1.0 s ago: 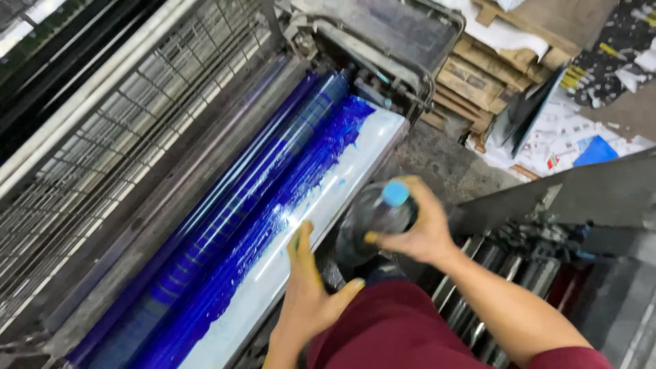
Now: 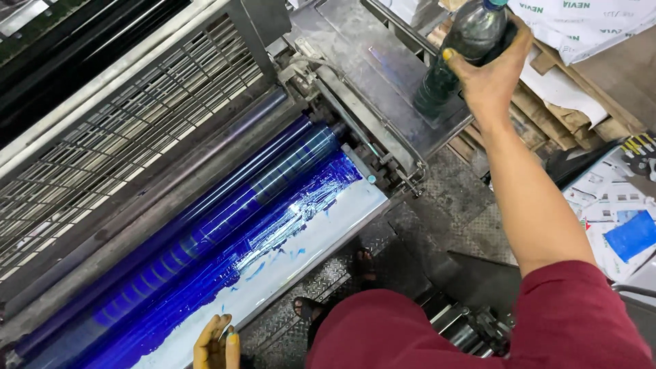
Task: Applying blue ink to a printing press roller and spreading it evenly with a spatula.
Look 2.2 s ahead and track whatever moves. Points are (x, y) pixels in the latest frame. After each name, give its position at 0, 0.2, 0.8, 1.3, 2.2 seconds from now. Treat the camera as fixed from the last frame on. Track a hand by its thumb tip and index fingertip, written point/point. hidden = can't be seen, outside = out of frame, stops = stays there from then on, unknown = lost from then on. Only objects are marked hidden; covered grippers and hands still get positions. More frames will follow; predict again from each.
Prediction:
plastic bottle with blue cap: (461, 53) (458, 81) stops
dark green rag: (504, 43) (514, 49) (407, 125) stops
left hand: (231, 334)/(214, 319) (242, 325)/(225, 309) (230, 326)/(223, 315) (242, 348)/(233, 334) (257, 356)/(256, 342)
right hand: (455, 59)/(506, 23) (491, 56)/(532, 31) (415, 137)/(413, 115) (400, 206)/(403, 194) (402, 219)/(427, 209)

